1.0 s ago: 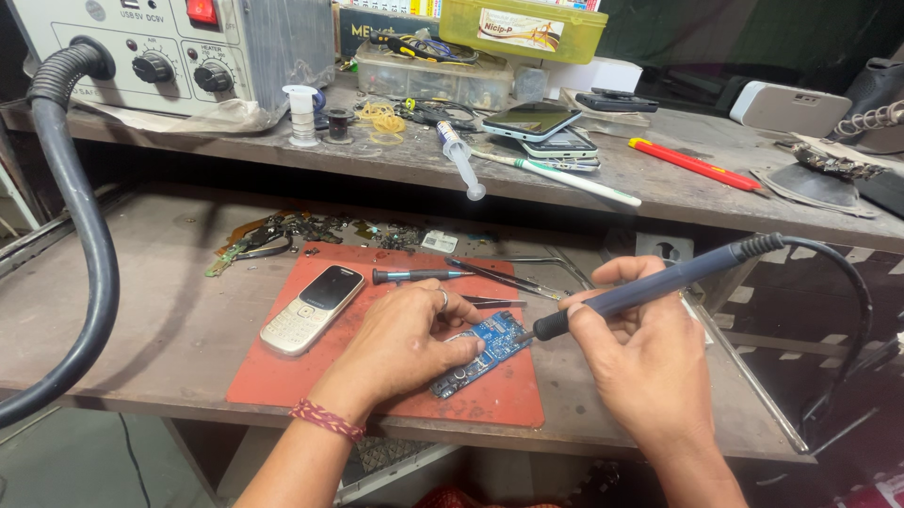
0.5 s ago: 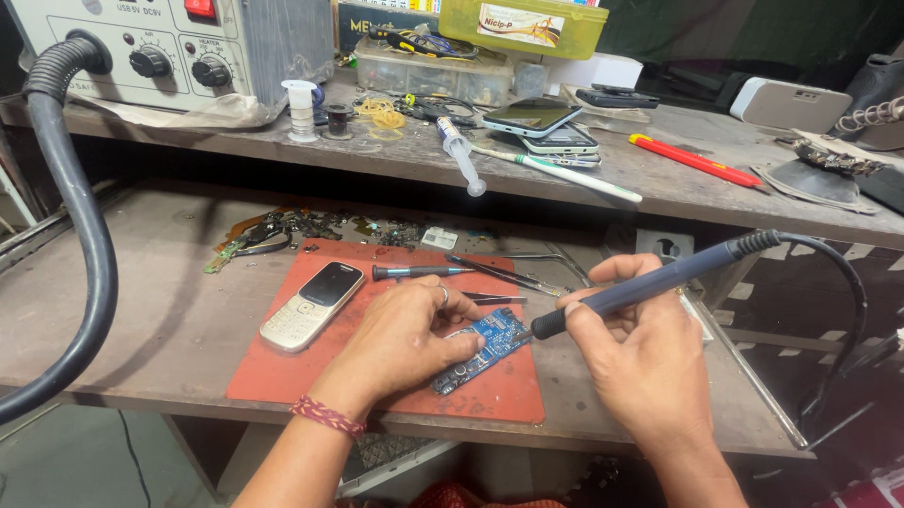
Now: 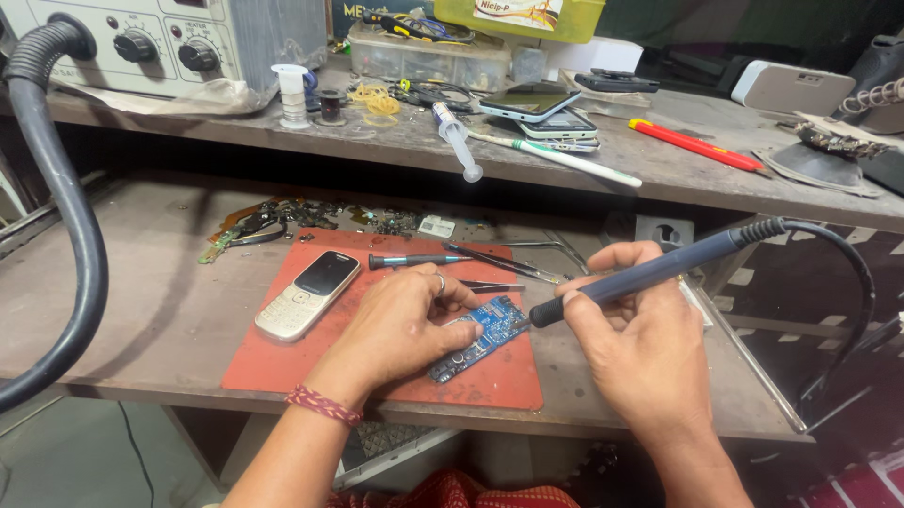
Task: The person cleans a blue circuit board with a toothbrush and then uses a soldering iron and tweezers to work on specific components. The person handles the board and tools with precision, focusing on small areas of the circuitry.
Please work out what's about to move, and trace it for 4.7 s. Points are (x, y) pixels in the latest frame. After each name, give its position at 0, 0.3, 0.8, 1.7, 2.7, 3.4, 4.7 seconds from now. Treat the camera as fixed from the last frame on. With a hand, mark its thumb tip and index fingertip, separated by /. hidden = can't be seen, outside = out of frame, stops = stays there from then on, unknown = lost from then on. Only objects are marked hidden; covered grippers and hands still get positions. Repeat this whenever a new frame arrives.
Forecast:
grey-blue soldering iron: (653, 272) (656, 272) (655, 275) (653, 275) (694, 260) (835, 226) (801, 276)
left hand: (475, 337)/(472, 308) (473, 338)/(470, 308) (474, 338)/(471, 308) (473, 337)/(469, 308) (476, 331)/(469, 311) (513, 248)/(531, 236) (633, 266)/(659, 231)
right hand: (570, 292)/(596, 269) (574, 290)/(598, 267) (574, 292)/(597, 272) (571, 292)/(596, 271) (611, 270)/(638, 251) (752, 226)/(774, 226) (730, 267)/(730, 254)

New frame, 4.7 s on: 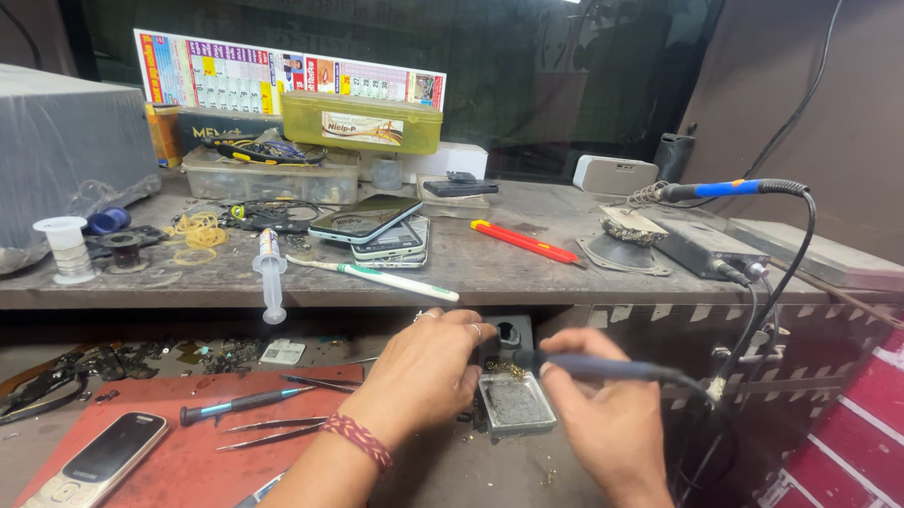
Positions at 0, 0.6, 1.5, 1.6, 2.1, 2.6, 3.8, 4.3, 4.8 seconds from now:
grey-blue soldering iron: (600, 367) (584, 372) (606, 380) (607, 376) (598, 375) (580, 384) (562, 403) (566, 385) (566, 371)
left hand: (466, 371)/(488, 332) (458, 369)/(487, 340) (480, 357)/(479, 363) (476, 356)/(478, 363) (473, 388)/(479, 381) (472, 369)/(479, 365) (448, 384)/(481, 339) (452, 386)/(484, 354) (445, 389)/(488, 369)
right hand: (545, 365)/(545, 350) (542, 372)/(546, 357) (560, 377)/(568, 363) (564, 373)/(571, 358) (554, 372)/(561, 360) (538, 381)/(542, 367) (522, 395)/(530, 379) (524, 378)/(536, 369) (518, 360)/(549, 374)

